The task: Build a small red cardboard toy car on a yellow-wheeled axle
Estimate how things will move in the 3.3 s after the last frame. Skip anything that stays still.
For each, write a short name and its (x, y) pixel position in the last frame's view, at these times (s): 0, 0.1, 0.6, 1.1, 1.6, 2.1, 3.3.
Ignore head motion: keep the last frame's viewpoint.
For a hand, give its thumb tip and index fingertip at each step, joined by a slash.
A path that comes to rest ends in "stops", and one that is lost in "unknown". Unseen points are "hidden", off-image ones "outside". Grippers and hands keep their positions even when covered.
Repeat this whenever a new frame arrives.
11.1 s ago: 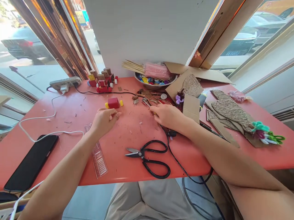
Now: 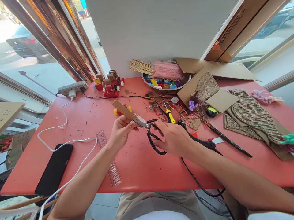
black-handled scissors: (151, 130) (151, 132) (151, 133) (151, 133) (151, 134) (153, 137) (155, 135)
narrow cardboard strip: (125, 112) (127, 114) (128, 114) (128, 114) (129, 117) (134, 122) (138, 125)
left hand: (141, 121)/(137, 120) (142, 122)/(138, 121) (144, 122)/(139, 123) (145, 123)/(138, 124) (138, 119)/(133, 120) (147, 128)/(138, 125) (151, 132)/(142, 128)
right hand: (145, 137)/(148, 127) (144, 138)/(148, 128) (146, 137)/(151, 133) (146, 137)/(151, 134) (148, 138)/(149, 135) (145, 140)/(151, 137) (144, 137)/(153, 134)

